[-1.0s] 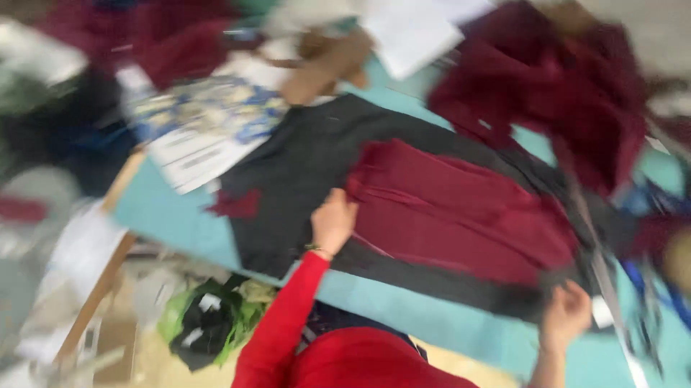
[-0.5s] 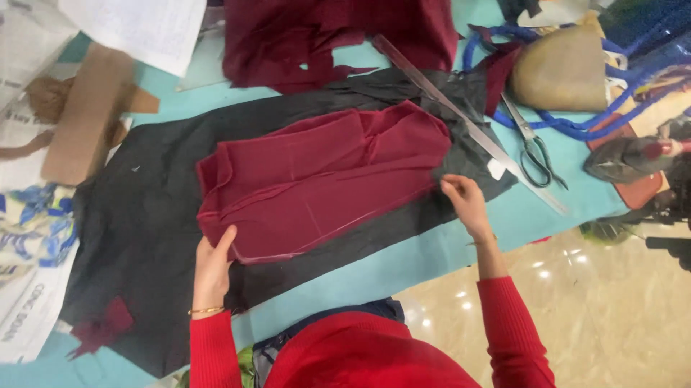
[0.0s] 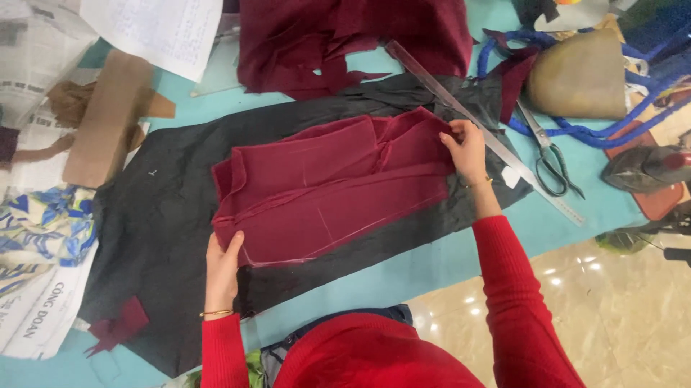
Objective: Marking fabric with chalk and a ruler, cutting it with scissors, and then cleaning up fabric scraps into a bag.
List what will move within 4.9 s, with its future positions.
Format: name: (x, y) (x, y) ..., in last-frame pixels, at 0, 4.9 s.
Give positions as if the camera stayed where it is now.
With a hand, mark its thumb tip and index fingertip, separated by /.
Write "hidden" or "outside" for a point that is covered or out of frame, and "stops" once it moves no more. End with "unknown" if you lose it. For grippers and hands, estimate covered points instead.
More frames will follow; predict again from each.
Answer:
small burgundy fabric scrap: (119, 325) (186, 360)
left hand: (242, 229)/(228, 222) (183, 362)/(179, 366)

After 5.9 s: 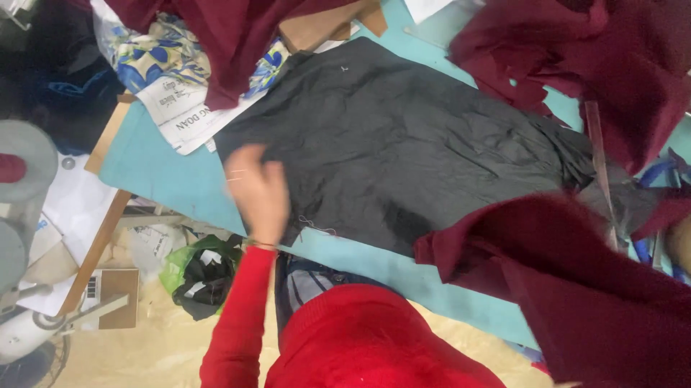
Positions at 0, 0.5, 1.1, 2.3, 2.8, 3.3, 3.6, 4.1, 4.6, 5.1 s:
burgundy garment panel with chalk lines: (512, 256) (459, 230) (457, 224) (482, 222) stops
black lining fabric: (405, 156) (408, 158) (414, 155) (415, 148) (416, 145) (431, 150) (442, 134) (422, 138) (405, 149) (387, 156)
left hand: (289, 171)/(279, 159) (334, 201)/(327, 204) (271, 195)/(266, 191) (343, 204)/(337, 204) (299, 242)/(286, 223) (271, 122)/(269, 118) (280, 5)/outside (260, 118)/(292, 149) (245, 150)/(245, 154) (220, 162)/(215, 166)

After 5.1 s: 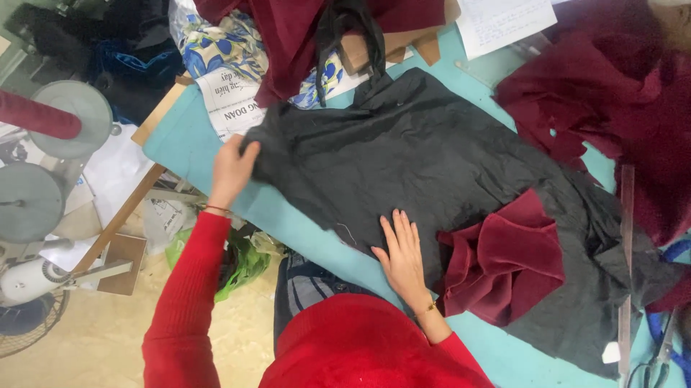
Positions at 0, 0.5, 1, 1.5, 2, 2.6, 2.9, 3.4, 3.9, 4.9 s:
burgundy garment panel with chalk lines: (504, 259) (504, 259) (504, 259) (504, 259) (525, 261) (601, 312) (487, 233) (469, 225) (478, 220) (468, 223)
black lining fabric: (426, 172) (426, 177) (413, 177) (431, 176) (497, 151) stops
left hand: (260, 147)/(253, 150) (250, 172)/(245, 155) (240, 172)/(225, 168) (269, 190)/(257, 169) (447, 276)/(435, 261) (447, 234)/(435, 224) (396, 154)/(386, 142) (355, 185)/(336, 164) (365, 160)/(360, 157) (342, 173)/(334, 163)
right hand: (373, 246)/(380, 218) (358, 251)/(367, 221) (332, 260)/(337, 225) (387, 257)/(393, 235) (555, 277)/(553, 282) outside (663, 302)/(646, 295) (549, 280)/(560, 281) (525, 279)/(543, 276) (509, 302)/(518, 297)

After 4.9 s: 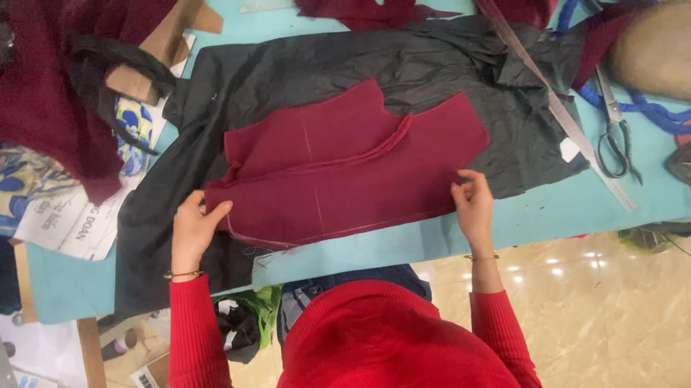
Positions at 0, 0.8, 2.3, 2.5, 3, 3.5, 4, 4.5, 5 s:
burgundy garment panel with chalk lines: (345, 167) (346, 170) (373, 156) (372, 154) (372, 160) (365, 163) (375, 167) stops
black lining fabric: (297, 92) (297, 92) (297, 92) (297, 92) (297, 92) (297, 92) (366, 82) (353, 90) (365, 83)
left hand: (231, 200)/(220, 195) (224, 182)/(226, 187) (272, 203)/(246, 180) (264, 201)/(245, 178) (264, 211)/(244, 186) (266, 217)/(238, 195) (360, 208)/(353, 186) (409, 209)/(407, 175) (409, 207)/(408, 175)
right hand: (458, 184)/(462, 174) (464, 122)/(475, 115) (474, 176)/(484, 166) (483, 176)/(492, 166) (485, 182)/(492, 175) (486, 188)/(492, 181) (517, 188)/(523, 182) (496, 136)/(506, 129) (553, 148)/(561, 144)

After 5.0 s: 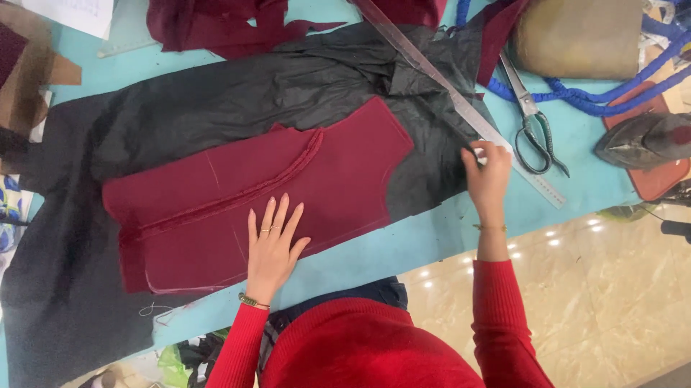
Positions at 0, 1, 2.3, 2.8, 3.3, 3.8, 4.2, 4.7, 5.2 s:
large tailor's scissors: (530, 116) (530, 116) (529, 112) (550, 120) (543, 215) (436, 332) (402, 342) (423, 308) (415, 294)
left hand: (311, 237)/(304, 204) (366, 215)/(366, 179) (310, 253)/(291, 220) (276, 296)/(258, 270) (184, 307)/(149, 284) (237, 304)/(222, 270) (345, 267)/(346, 232) (371, 242)/(368, 233) (379, 228)/(372, 216)
right hand: (460, 152)/(468, 147) (414, 152)/(422, 149) (525, 143)/(551, 129) (547, 151)/(571, 155) (530, 227)/(536, 225) (440, 379)/(433, 324) (415, 359)/(389, 320) (432, 324)/(409, 289) (418, 310)/(407, 275)

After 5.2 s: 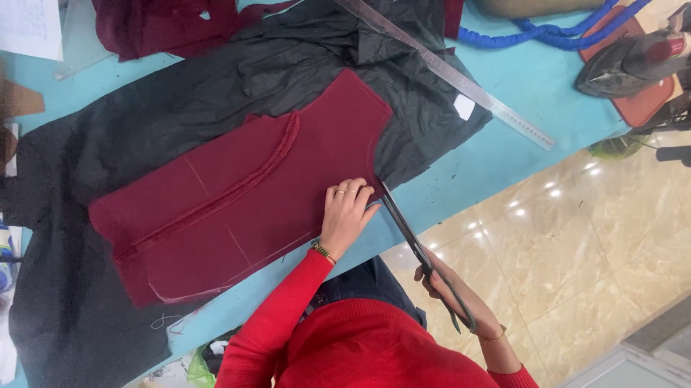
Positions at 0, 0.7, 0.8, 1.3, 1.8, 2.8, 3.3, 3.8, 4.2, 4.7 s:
burgundy garment panel with chalk lines: (248, 194) (251, 191) (251, 191) (252, 190) (251, 191) (250, 189) (249, 183) (248, 182) (249, 181) (246, 177)
black lining fabric: (189, 129) (193, 125) (194, 125) (194, 123) (193, 124) (194, 117) (193, 114) (203, 108) (208, 109) (211, 104)
large tailor's scissors: (424, 259) (423, 259) (423, 259) (429, 258) (424, 259) (400, 253) (383, 247) (368, 237) (356, 227) (347, 208)
left hand: (378, 203)/(369, 191) (376, 196)/(373, 193) (375, 195)/(373, 193) (375, 195)/(374, 194) (374, 194)/(374, 194) (371, 193)/(368, 193) (363, 186)/(360, 187) (351, 176)/(350, 177) (344, 168)/(344, 171) (338, 163)/(338, 166)
right hand: (430, 273)/(413, 243) (428, 270)/(411, 244) (429, 270)/(412, 243) (432, 269)/(416, 241) (427, 271)/(413, 244) (405, 260)/(391, 241) (389, 249)/(373, 233) (370, 235)/(362, 226) (355, 221)/(353, 215) (347, 200)/(346, 199)

